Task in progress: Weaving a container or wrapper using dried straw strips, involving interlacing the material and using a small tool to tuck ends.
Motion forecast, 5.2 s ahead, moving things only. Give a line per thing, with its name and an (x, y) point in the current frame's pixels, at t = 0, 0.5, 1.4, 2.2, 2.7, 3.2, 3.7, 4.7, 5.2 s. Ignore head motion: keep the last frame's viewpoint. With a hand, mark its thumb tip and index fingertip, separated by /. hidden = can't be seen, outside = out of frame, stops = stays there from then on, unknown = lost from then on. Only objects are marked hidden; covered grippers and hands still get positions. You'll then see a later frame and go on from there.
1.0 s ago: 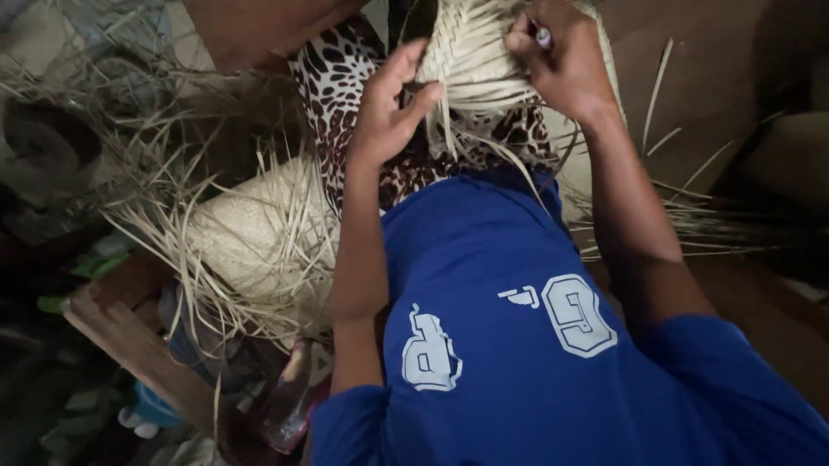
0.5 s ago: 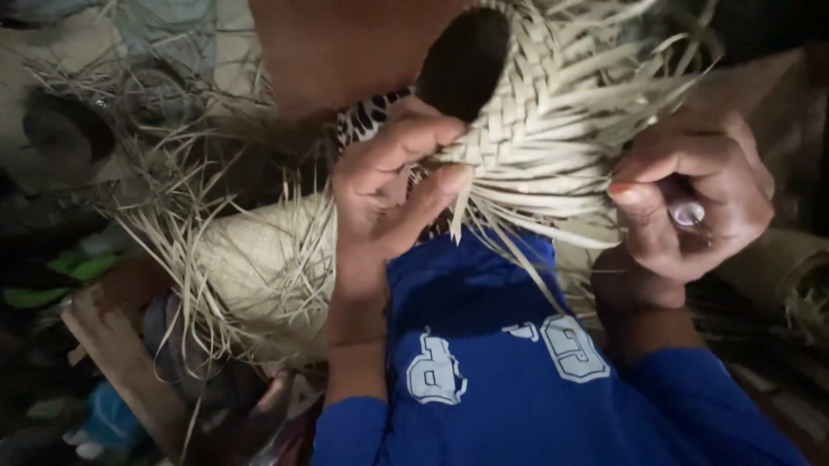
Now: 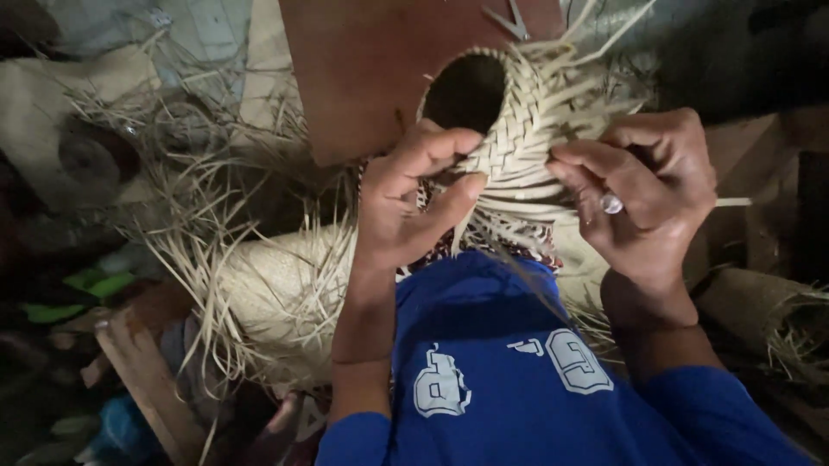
partly woven straw basket: (518, 123) (586, 134) (586, 88) (591, 133) (611, 134) (619, 152) (599, 132) (564, 111) (528, 78)
small lilac pen-like tool: (611, 203) (659, 183) (620, 182) (619, 213) (618, 231) (718, 213) (648, 201) (630, 246) (633, 206)
left hand: (480, 188)/(476, 141) (539, 175)/(551, 141) (570, 148)/(566, 106) (548, 143)/(549, 96) (565, 190)/(598, 133) (574, 185)/(592, 143) (564, 189)/(560, 127) (506, 171)/(505, 139) (513, 162)/(495, 131)
right hand: (556, 163)/(564, 148) (589, 175)/(610, 166) (572, 146)/(596, 126) (757, 227)/(787, 202) (574, 212)/(582, 209) (666, 191)/(662, 176) (592, 181)/(605, 172) (591, 240)/(588, 239) (585, 184)/(600, 150)

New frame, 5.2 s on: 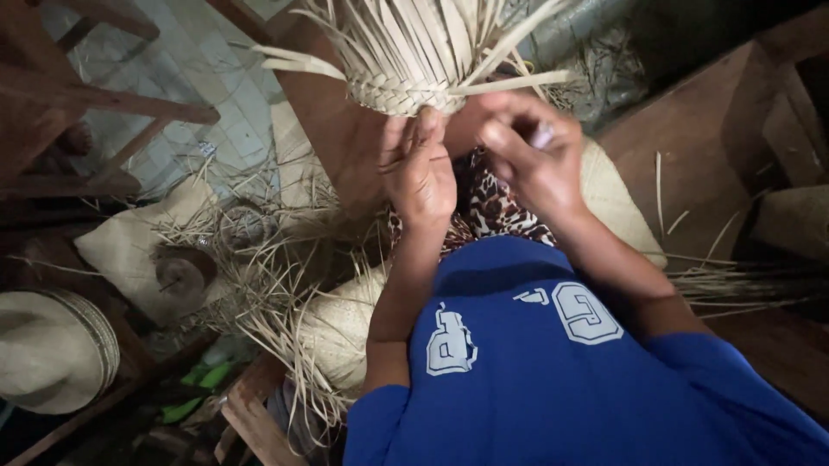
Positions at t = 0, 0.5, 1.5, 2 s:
partly woven straw basket: (408, 62) (421, 62) (413, 64) (443, 52)
small lilac pen-like tool: (540, 136) (533, 102) (540, 108) (581, 122)
left hand: (431, 136)/(397, 114) (449, 123)/(447, 117) (469, 129)/(459, 116) (461, 143)/(442, 138)
right hand: (490, 132)/(489, 98) (486, 88)/(479, 90) (521, 67)/(508, 65) (580, 81)/(570, 81)

